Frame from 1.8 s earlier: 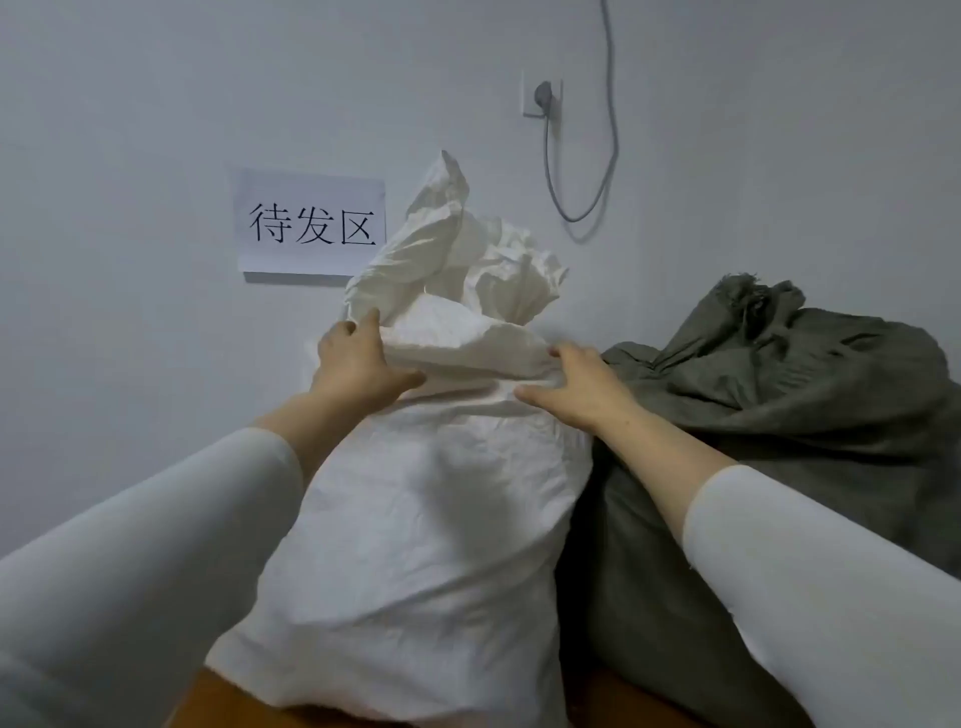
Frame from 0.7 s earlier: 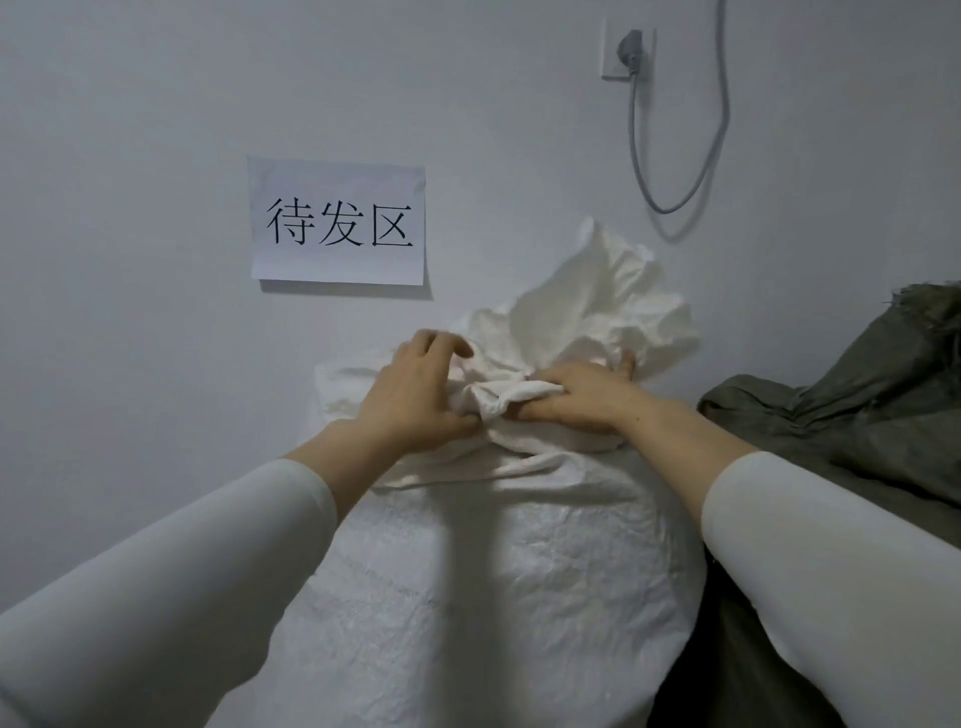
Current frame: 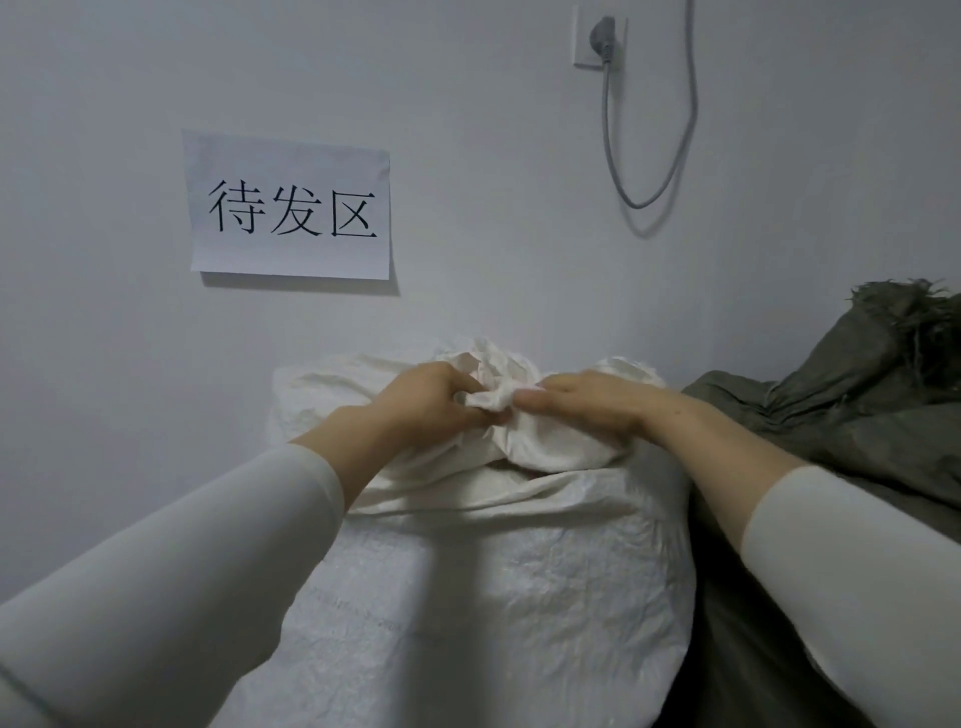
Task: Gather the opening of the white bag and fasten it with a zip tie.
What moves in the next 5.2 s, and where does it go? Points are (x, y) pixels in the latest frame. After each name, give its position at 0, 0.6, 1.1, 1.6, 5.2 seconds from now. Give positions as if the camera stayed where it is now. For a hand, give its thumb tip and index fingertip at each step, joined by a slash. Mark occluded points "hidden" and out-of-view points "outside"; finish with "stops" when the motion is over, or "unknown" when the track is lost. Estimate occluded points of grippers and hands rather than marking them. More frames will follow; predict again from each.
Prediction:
white woven bag: (480, 555) (452, 560) (450, 555) (414, 522) hidden
left hand: (508, 412)/(496, 408) (361, 373)/(246, 370) (331, 359)/(326, 361) (270, 304)/(272, 313) unknown
right hand: (502, 394)/(510, 392) (509, 525)/(532, 426) (522, 462)/(520, 432) (522, 389)/(536, 387) unknown

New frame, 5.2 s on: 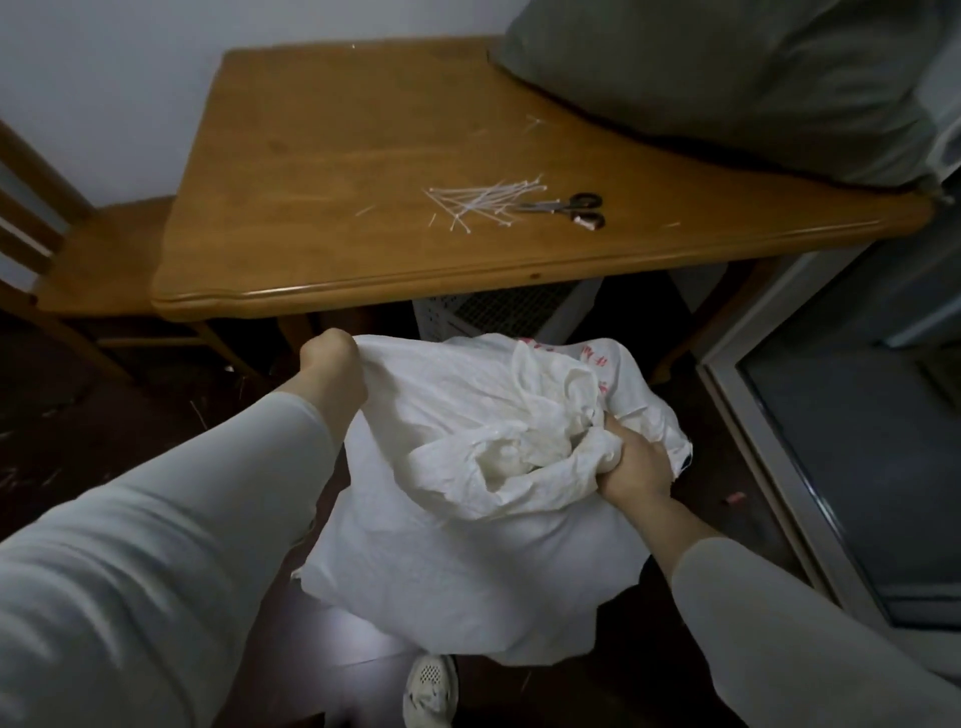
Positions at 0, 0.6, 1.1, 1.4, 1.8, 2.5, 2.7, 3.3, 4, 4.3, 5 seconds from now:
white woven bag: (488, 503) (451, 428) (438, 431) (432, 430) (451, 428) (463, 356) (445, 335) (389, 305) (378, 294) (402, 307) (426, 330)
left hand: (350, 314)/(346, 305) (309, 369)/(309, 366) (327, 369)/(298, 390) (461, 351)/(456, 363) (419, 338)/(422, 340) (380, 189)/(363, 206) (366, 172)/(348, 185) (366, 163)/(370, 166) (402, 233)/(424, 192) (419, 223)/(402, 198) (419, 228)/(394, 208)
right hand: (583, 441)/(591, 419) (509, 431)/(522, 420) (485, 445)/(495, 429) (505, 424)/(516, 410) (519, 389)/(509, 349) (525, 186)/(525, 179) (471, 231)/(461, 205) (437, 184)/(456, 140) (401, 176)/(404, 140) (422, 155)/(404, 123) (473, 209)/(473, 149)

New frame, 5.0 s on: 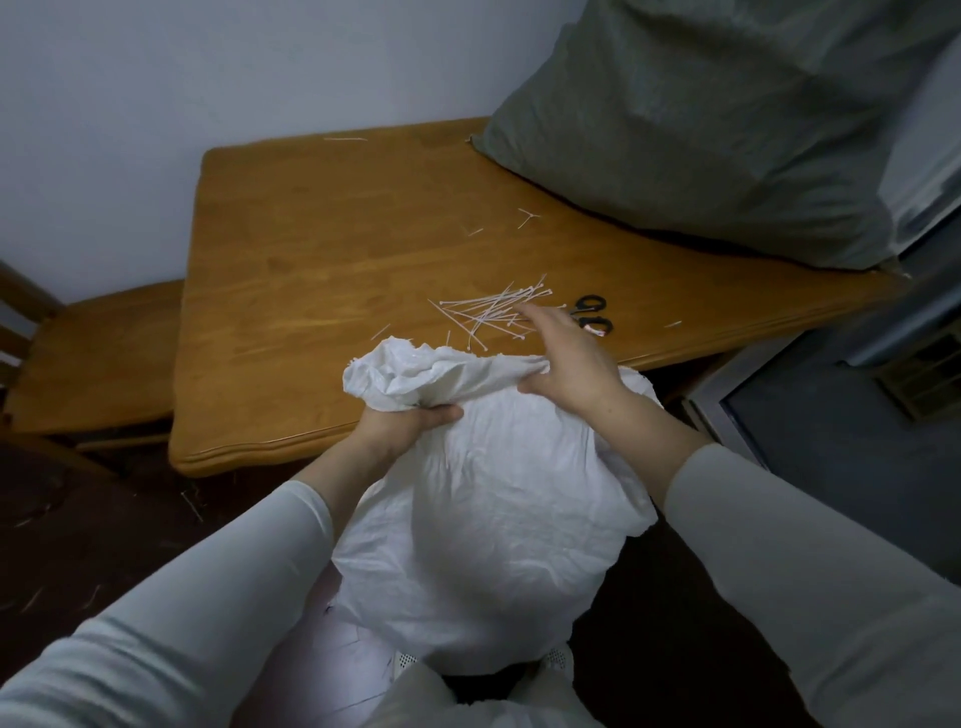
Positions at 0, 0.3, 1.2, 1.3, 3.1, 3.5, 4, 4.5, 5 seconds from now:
white woven bag: (483, 507) (477, 510) (497, 494) (498, 490) (509, 497) (511, 496) (501, 500) (510, 507) (513, 509)
left hand: (466, 406)/(431, 370) (447, 411)/(435, 388) (456, 400)/(458, 402) (457, 396)/(457, 396) (470, 401)/(470, 402) (485, 396)/(476, 398) (516, 437)/(519, 416) (510, 403)/(476, 381) (504, 399)/(490, 389)
right hand: (517, 382)/(510, 321) (499, 373)/(503, 370) (543, 425)/(534, 374) (568, 399)/(551, 396) (544, 347)/(531, 331) (568, 366)/(576, 382) (496, 381)/(502, 384) (618, 444)/(550, 344) (559, 365)/(550, 379)

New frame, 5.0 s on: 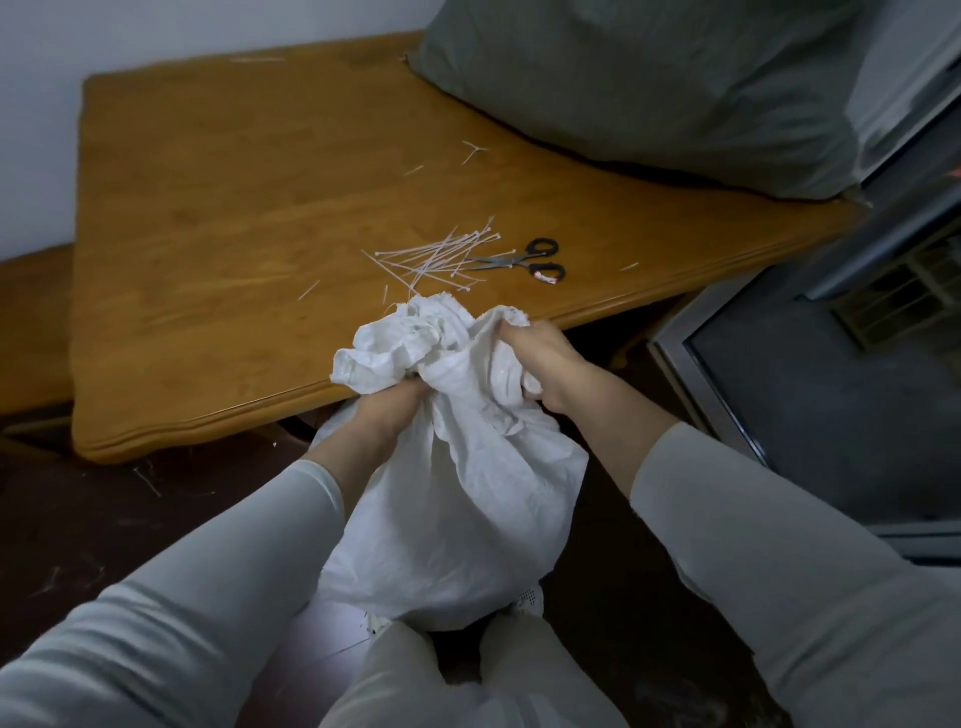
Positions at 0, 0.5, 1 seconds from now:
left hand: (439, 361)/(425, 350) (487, 393)/(464, 382) (483, 374)/(456, 349)
right hand: (496, 320)/(489, 336) (476, 327)/(449, 336) (407, 383)/(481, 289)

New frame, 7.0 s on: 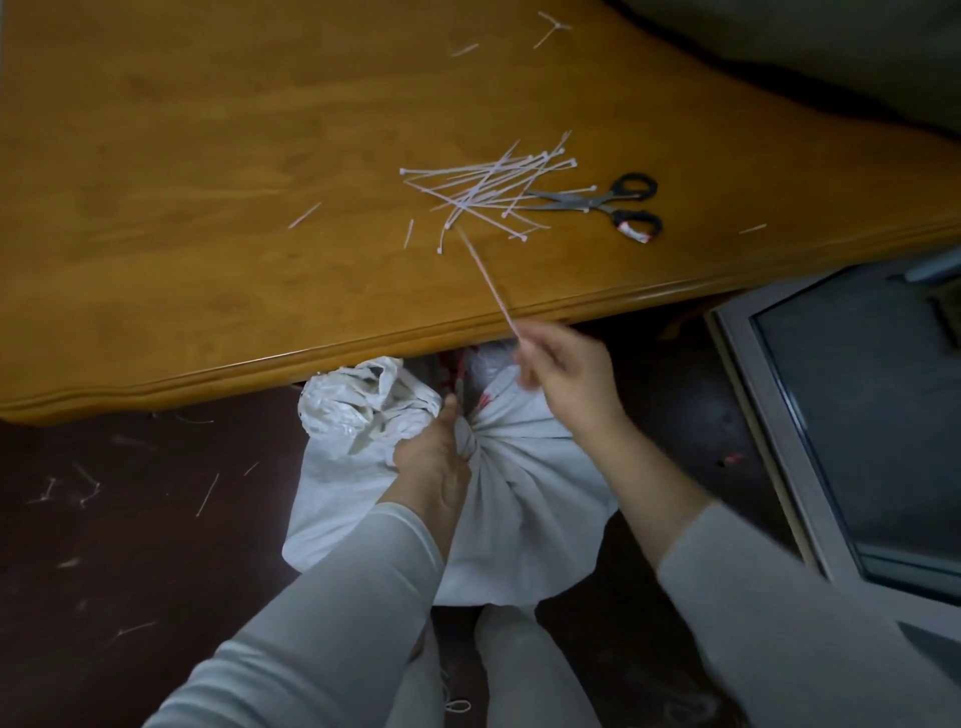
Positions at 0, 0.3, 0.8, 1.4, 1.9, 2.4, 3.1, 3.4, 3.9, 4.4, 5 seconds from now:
white woven bag: (480, 477) (480, 477) (472, 484) (475, 478) (476, 476) (458, 497) (449, 486) (446, 481) (456, 474) stops
white zip tie: (491, 285) (515, 425) (499, 411) (503, 429) (515, 452) (448, 465) (432, 455) (431, 450) (445, 448) stops
left hand: (459, 387)/(445, 419) (479, 401)/(463, 423) (496, 405)/(479, 413) (508, 405)/(464, 442) (519, 419)/(485, 401) (451, 460)/(438, 481) (428, 472)/(429, 466) (428, 465)/(421, 481) (445, 458)/(424, 449) (433, 444)/(423, 442) (434, 444)/(433, 443)
right hand: (526, 347)/(509, 330) (537, 428)/(532, 438) (509, 422)/(505, 409) (509, 434)/(498, 435) (509, 445)/(508, 440) (455, 486)/(446, 481) (434, 442)/(437, 439) (436, 441)/(436, 437) (451, 460)/(450, 444) (445, 461)/(450, 434) (452, 453)/(448, 435)

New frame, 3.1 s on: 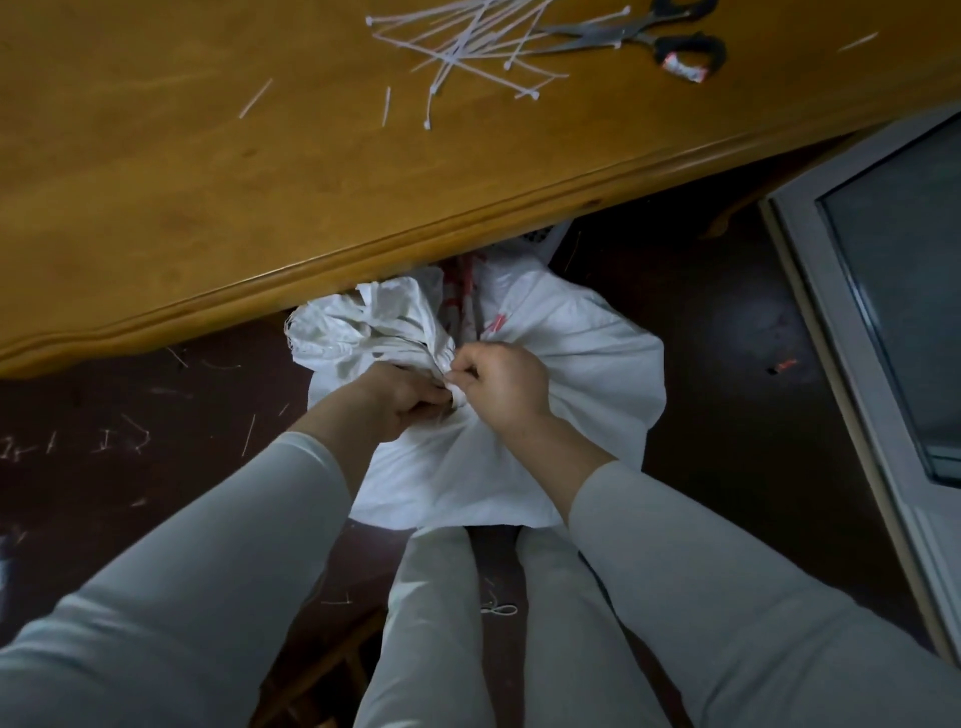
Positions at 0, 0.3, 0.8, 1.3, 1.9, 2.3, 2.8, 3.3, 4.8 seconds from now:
white zip tie: (447, 381) (446, 376) (461, 372) (452, 363) (457, 366) (459, 363) (473, 368) (474, 368) (493, 371)
left hand: (446, 400)/(445, 394) (443, 392)/(438, 410) (461, 383)/(438, 375) (447, 369)/(436, 368) (449, 369)/(448, 368) (454, 366)/(451, 364) (466, 364)/(465, 367) (466, 362)/(466, 366) (490, 369)/(487, 371)
right hand: (447, 367)/(452, 363) (451, 365)/(450, 361) (470, 385)/(467, 368) (462, 387)/(466, 357) (470, 378)/(465, 358) (466, 368)/(466, 358) (478, 380)/(479, 368) (484, 372)/(478, 365) (499, 377)/(493, 367)

